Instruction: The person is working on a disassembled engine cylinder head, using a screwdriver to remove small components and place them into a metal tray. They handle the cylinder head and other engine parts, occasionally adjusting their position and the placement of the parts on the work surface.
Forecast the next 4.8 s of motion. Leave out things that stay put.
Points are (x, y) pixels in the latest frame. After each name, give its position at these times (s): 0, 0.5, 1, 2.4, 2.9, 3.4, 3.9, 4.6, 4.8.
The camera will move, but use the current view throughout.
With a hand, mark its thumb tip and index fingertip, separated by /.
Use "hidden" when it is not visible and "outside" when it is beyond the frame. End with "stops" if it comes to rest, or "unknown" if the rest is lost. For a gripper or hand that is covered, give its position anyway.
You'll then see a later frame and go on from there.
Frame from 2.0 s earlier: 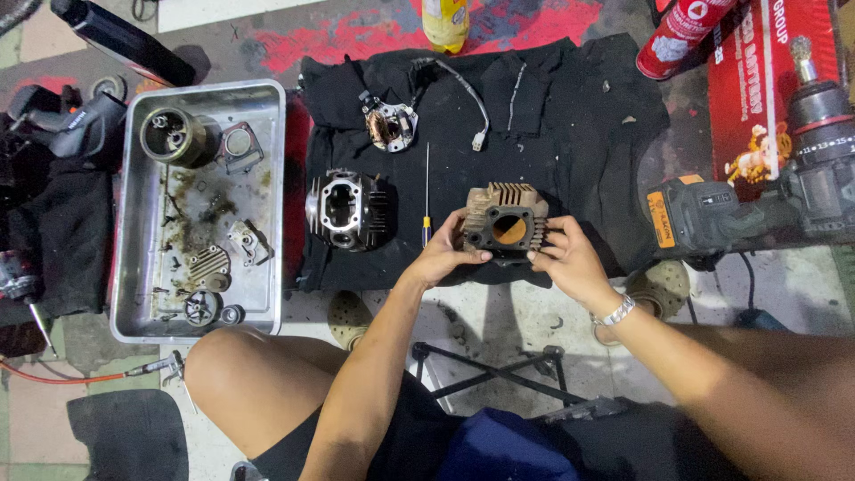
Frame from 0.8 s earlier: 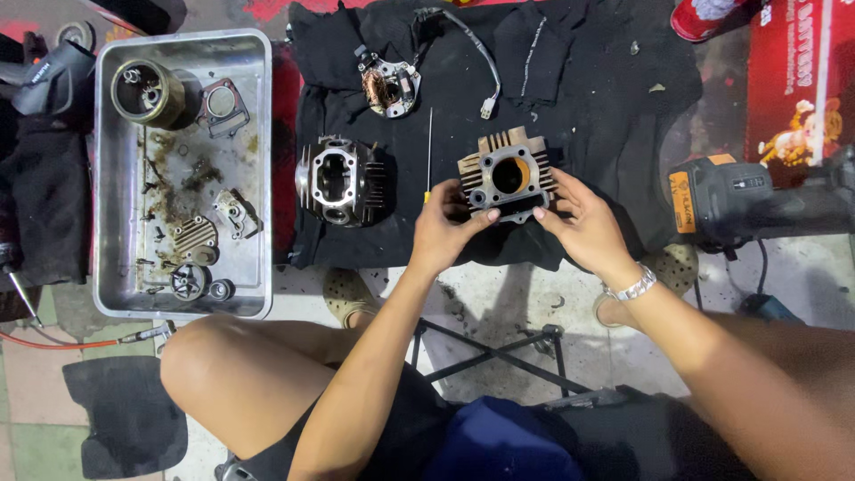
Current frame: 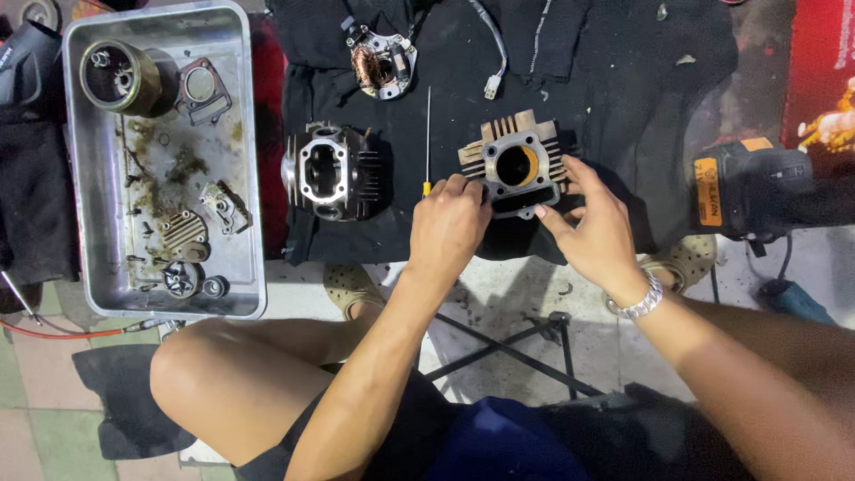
finned engine cylinder block: (514, 166) (516, 167) (516, 162) (516, 161) (516, 161) (516, 161) (516, 161) (553, 135) (555, 136)
left hand: (487, 203)/(476, 196) (479, 198)/(478, 196) (480, 203)/(477, 196) (453, 222)/(451, 189) (484, 260)/(461, 199) (464, 296)/(461, 228) (461, 261)/(451, 258) (469, 294)/(466, 268) (472, 296)/(468, 267)
right hand: (539, 210)/(568, 155) (539, 210)/(568, 156) (544, 210)/(570, 156) (511, 184)/(514, 163) (571, 194)/(592, 141) (577, 193)/(599, 135) (497, 238)/(584, 164) (539, 162)/(597, 141) (544, 167)/(596, 146)

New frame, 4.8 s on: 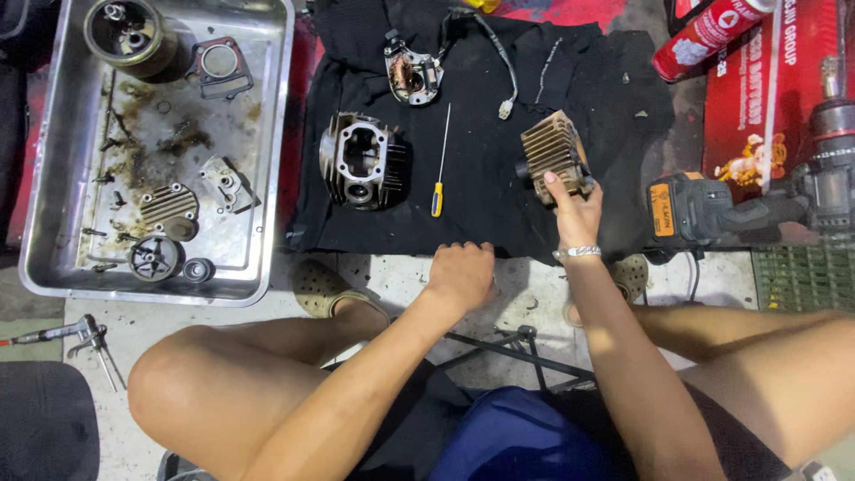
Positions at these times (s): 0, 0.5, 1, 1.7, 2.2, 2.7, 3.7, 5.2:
finned engine cylinder block: (556, 155) (559, 153) (557, 153) (539, 172) (544, 186) (557, 168) (535, 164) (526, 168)
small black rag: (545, 71) (545, 71) (545, 71) (545, 71) (555, 75) (521, 94) (475, 185) (502, 205)
left hand: (485, 283)/(480, 257) (483, 277)/(483, 259) (483, 277)/(485, 256) (479, 258)/(468, 239) (559, 107)/(549, 81) (498, 56)/(478, 66) (463, 161)/(456, 148) (508, 184)/(492, 181)
right hand: (550, 176)/(579, 170) (554, 175)/(588, 172) (552, 177)/(582, 174) (499, 208)/(588, 182) (498, 221)/(585, 191) (498, 209)/(592, 172) (502, 208)/(584, 165) (509, 219)/(576, 169)

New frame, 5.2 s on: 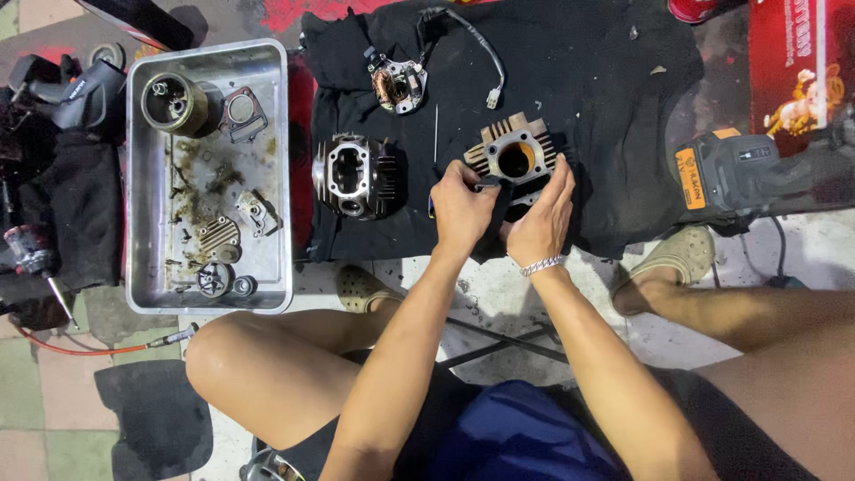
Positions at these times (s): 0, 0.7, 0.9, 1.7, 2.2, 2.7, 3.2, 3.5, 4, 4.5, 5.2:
yellow-handled screwdriver: (436, 142) (436, 142) (436, 142) (436, 142) (420, 131) (400, 117) (374, 99) (536, 215) (531, 204) stops
small black rag: (486, 203) (442, 161) (445, 184) (442, 194) (446, 179) (425, 140) (429, 123) stops
left hand: (491, 181)/(473, 180) (413, 152)/(414, 103) (455, 149)/(472, 118) (427, 189)/(424, 181) (443, 131)/(432, 131) (395, 133)/(394, 125) (383, 96)/(400, 92) (498, 170)/(481, 160) (508, 206)/(469, 137) stops
right hand: (506, 214)/(566, 154) (482, 204)/(566, 152) (480, 207)/(564, 154) (482, 207)/(566, 155) (489, 191)/(552, 137) (547, 150)/(564, 118) (505, 163)/(523, 130) (554, 236)/(550, 236) (540, 220)/(538, 228) (541, 221)/(529, 237) (540, 223)/(526, 238)

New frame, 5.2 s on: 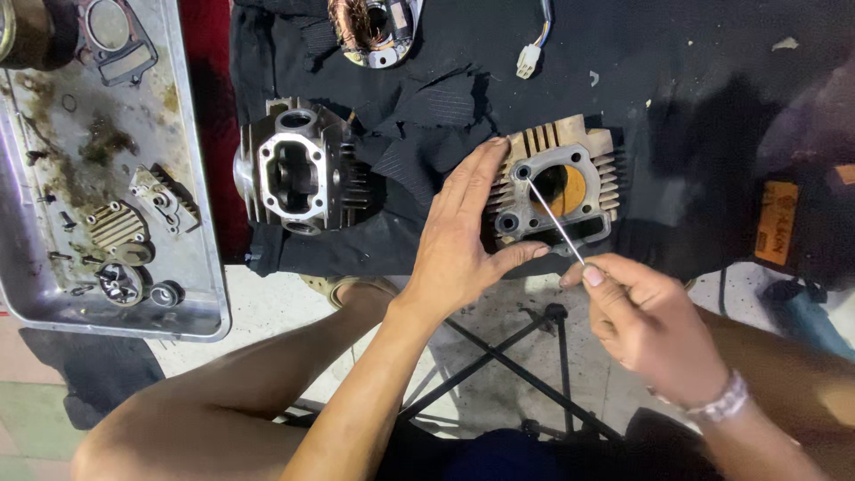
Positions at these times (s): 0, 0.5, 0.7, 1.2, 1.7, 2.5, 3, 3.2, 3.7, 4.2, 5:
finned engine cylinder block: (554, 183) (557, 182) (557, 182) (557, 183) (556, 185) (558, 185) (553, 182) (554, 181) (581, 197) (557, 176) (552, 169)
yellow-handled screwdriver: (572, 246) (567, 245) (568, 248) (579, 243) (568, 239) (581, 236) (579, 235) (579, 231) (547, 222) (640, 181) (588, 186)
left hand: (546, 256)/(498, 139) (526, 210)/(521, 164) (523, 202)/(520, 164) (522, 203)/(519, 164) (523, 202)/(520, 164) (525, 206)/(519, 165) (520, 202)/(514, 161) (519, 202)/(514, 161) (539, 231)/(551, 200) (499, 195)/(516, 159) (490, 159)/(497, 130)
right hand: (589, 278)/(563, 288) (572, 274)/(560, 273) (574, 276)/(563, 271) (592, 275)/(596, 254) (581, 267)/(560, 257) (605, 270)/(600, 243) (588, 261)/(575, 249) (592, 262)/(586, 248) (569, 253)/(559, 231) (630, 211)/(637, 202) (601, 216)/(592, 227)

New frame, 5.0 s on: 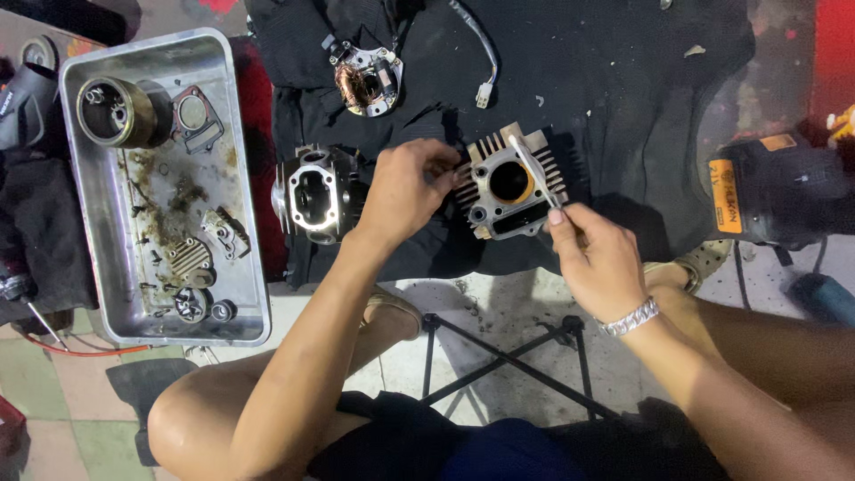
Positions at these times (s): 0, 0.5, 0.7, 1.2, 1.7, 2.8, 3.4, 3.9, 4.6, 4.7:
yellow-handled screwdriver: (546, 194) (515, 234) (510, 242) (508, 246) (516, 247) (530, 230) (530, 226) (535, 220) (545, 213) (554, 206)
left hand: (455, 176)/(458, 154) (415, 225)/(415, 211) (425, 226)/(429, 207) (442, 224)/(449, 205) (446, 217)/(448, 223) (463, 201)/(459, 166) (470, 195)/(468, 161) (468, 176)/(467, 161) (483, 164)/(470, 157) (480, 162)/(470, 151)
right hand: (553, 214)/(554, 227) (527, 250)/(541, 264) (522, 259)/(537, 272) (519, 262)/(532, 275) (527, 262)/(538, 277) (540, 251)/(544, 268) (540, 245)/(546, 263) (544, 241)/(549, 262) (551, 235)/(552, 259) (558, 231)/(558, 253)

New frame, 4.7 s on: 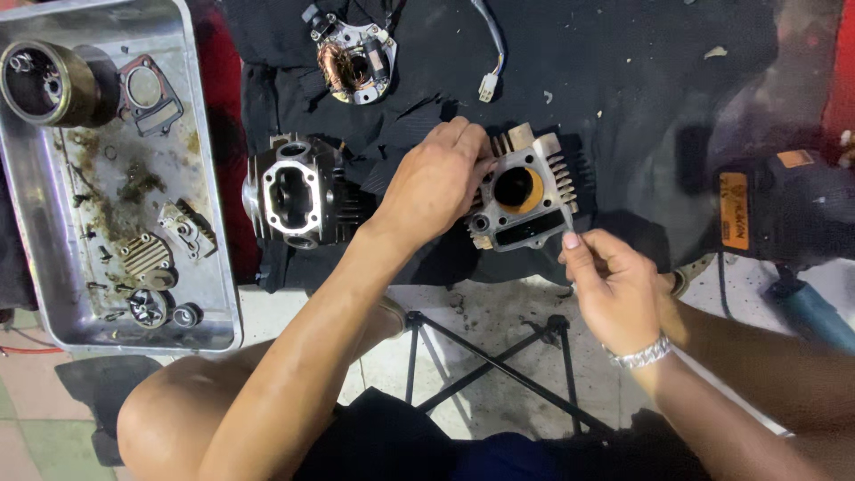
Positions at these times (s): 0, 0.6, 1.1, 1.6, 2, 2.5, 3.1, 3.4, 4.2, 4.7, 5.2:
finned engine cylinder block: (521, 188) (524, 196) (559, 204) (603, 195) (605, 190) (610, 194) (605, 191) (601, 183) (515, 198) (526, 170) (532, 165)
yellow-handled screwdriver: (564, 214) (590, 178) (617, 177) (665, 194) (667, 187) (671, 192) (671, 196) (673, 184) (575, 182) (570, 160) (575, 158)
small black rag: (405, 130) (405, 130) (385, 149) (309, 121) (259, 111) (156, 105) (382, 83) stops
left hand: (489, 165)/(479, 152) (393, 181)/(396, 171) (363, 158)/(363, 148) (243, 153)/(237, 146) (189, 137)/(187, 133) (132, 126)/(128, 120) (406, 147)/(402, 139) (447, 186)/(446, 180) (432, 221)/(433, 210) (181, 233)/(176, 225) (182, 258)/(164, 247)
right hand: (568, 242)/(564, 263) (546, 210)/(573, 186) (576, 215)/(585, 207) (626, 206)/(629, 210) (628, 198)/(632, 200) (632, 203)/(637, 204) (629, 205)/(636, 202) (632, 196)/(644, 209) (533, 209)/(543, 190) (534, 185)/(551, 174) (538, 182)/(557, 163)

